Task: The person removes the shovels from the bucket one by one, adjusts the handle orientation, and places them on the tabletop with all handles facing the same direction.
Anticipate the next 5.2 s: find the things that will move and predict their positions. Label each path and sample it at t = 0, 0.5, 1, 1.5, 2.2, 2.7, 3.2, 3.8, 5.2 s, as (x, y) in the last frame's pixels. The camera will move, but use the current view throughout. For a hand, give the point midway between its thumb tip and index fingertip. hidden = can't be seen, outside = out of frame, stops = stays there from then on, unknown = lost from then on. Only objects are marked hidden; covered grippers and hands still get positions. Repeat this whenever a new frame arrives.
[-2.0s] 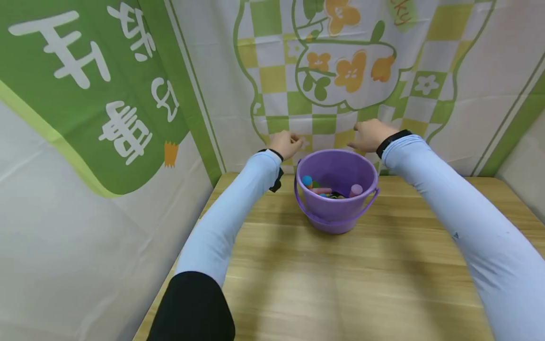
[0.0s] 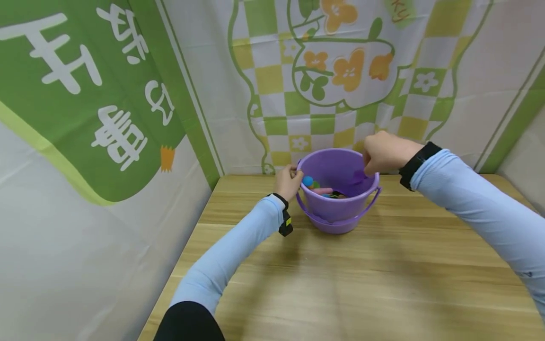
purple shovel with pink handle: (363, 176) (337, 171) (297, 191) (268, 222) (258, 250) (249, 256) (245, 258) stops
left hand: (292, 169) (287, 170) (265, 183) (246, 200) (245, 226) (238, 232) (236, 234) (236, 233) (289, 173)
right hand: (359, 171) (334, 177) (293, 202) (263, 237) (249, 265) (239, 271) (235, 273) (236, 273) (300, 179)

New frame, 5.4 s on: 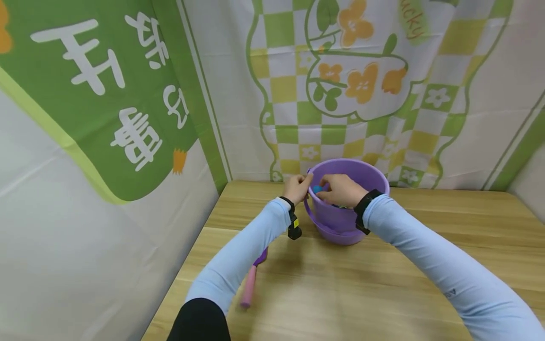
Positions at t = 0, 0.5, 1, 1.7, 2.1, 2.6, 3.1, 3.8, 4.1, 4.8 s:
green shovel with yellow handle: (318, 190) (325, 192) (325, 195) (352, 186) (349, 180) (331, 188) (326, 198) (303, 215) (299, 233) (298, 262)
left hand: (303, 181) (302, 181) (301, 181) (303, 181) (299, 181) (297, 171) (293, 185) (280, 195) (278, 210) (279, 244)
right hand: (310, 192) (312, 193) (329, 203) (345, 190) (341, 185) (330, 196) (322, 201) (301, 226) (295, 247) (290, 274)

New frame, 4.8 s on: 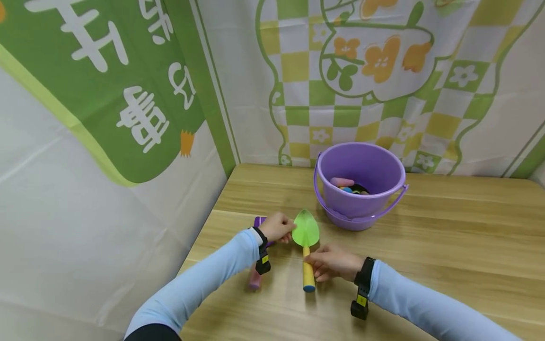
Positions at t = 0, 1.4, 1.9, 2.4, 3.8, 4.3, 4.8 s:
green shovel with yellow handle: (307, 249) (297, 258) stops
purple shovel with pink handle: (347, 183) (347, 183) (347, 183) (347, 183) (347, 183) (345, 184) (359, 184)
left hand: (287, 230) (280, 239) (280, 241) (297, 203) (314, 177) stops
right hand: (298, 261) (289, 270) (290, 270) (300, 248) (327, 162) (330, 185) (346, 178)

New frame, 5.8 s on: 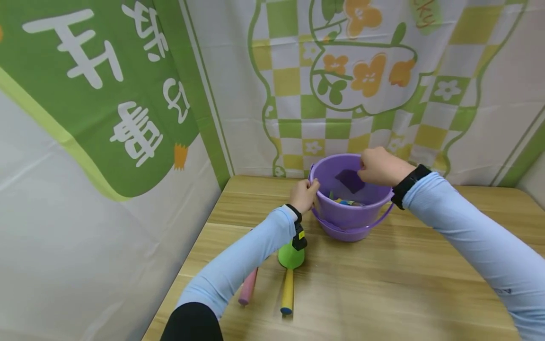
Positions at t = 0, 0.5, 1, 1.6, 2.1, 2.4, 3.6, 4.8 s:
purple shovel with pink handle: (361, 177) (366, 165) (355, 191) (340, 214) (327, 255) (328, 271) (328, 276) (328, 279)
left hand: (307, 186) (307, 192) (307, 196) (294, 203) (292, 220) (299, 231) (308, 245) (299, 223)
right hand: (356, 172) (364, 167) (359, 196) (344, 222) (327, 273) (325, 290) (321, 290) (332, 274)

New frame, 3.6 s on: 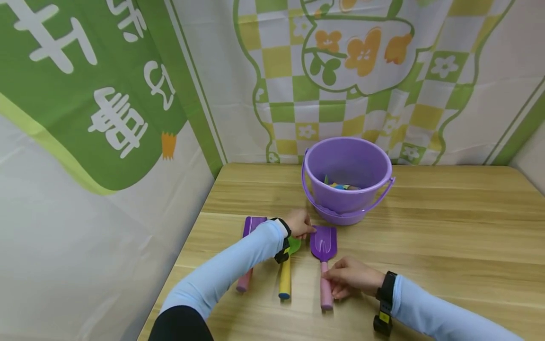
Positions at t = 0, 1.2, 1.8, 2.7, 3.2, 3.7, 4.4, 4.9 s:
green shovel with yellow handle: (335, 186) (335, 186) (335, 186) (335, 186) (332, 186) (336, 186) (345, 172) (344, 165)
left hand: (304, 232) (293, 211) (297, 170) (302, 170) (302, 170) (301, 170) (302, 171) (302, 165)
right hand: (317, 276) (327, 261) (333, 202) (322, 181) (331, 189) (330, 187) (341, 175) (344, 173)

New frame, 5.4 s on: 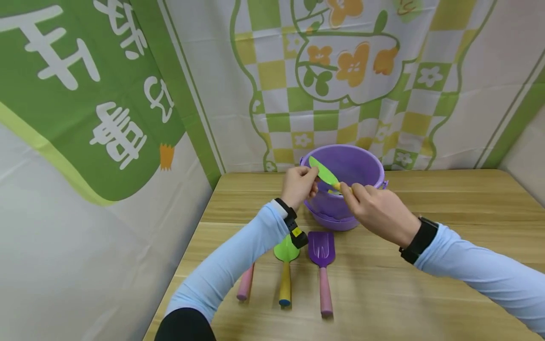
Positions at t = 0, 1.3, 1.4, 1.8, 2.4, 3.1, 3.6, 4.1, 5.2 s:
green shovel with yellow handle: (339, 187) (372, 255) (373, 261) (370, 273) (363, 270) (363, 272) stops
left hand: (310, 175) (343, 234) (344, 241) (343, 256) (339, 254) (337, 253) (342, 255) (328, 208) (298, 179)
right hand: (338, 189) (365, 268) (366, 274) (363, 284) (352, 279) (351, 280) (352, 281) (353, 282) (337, 178)

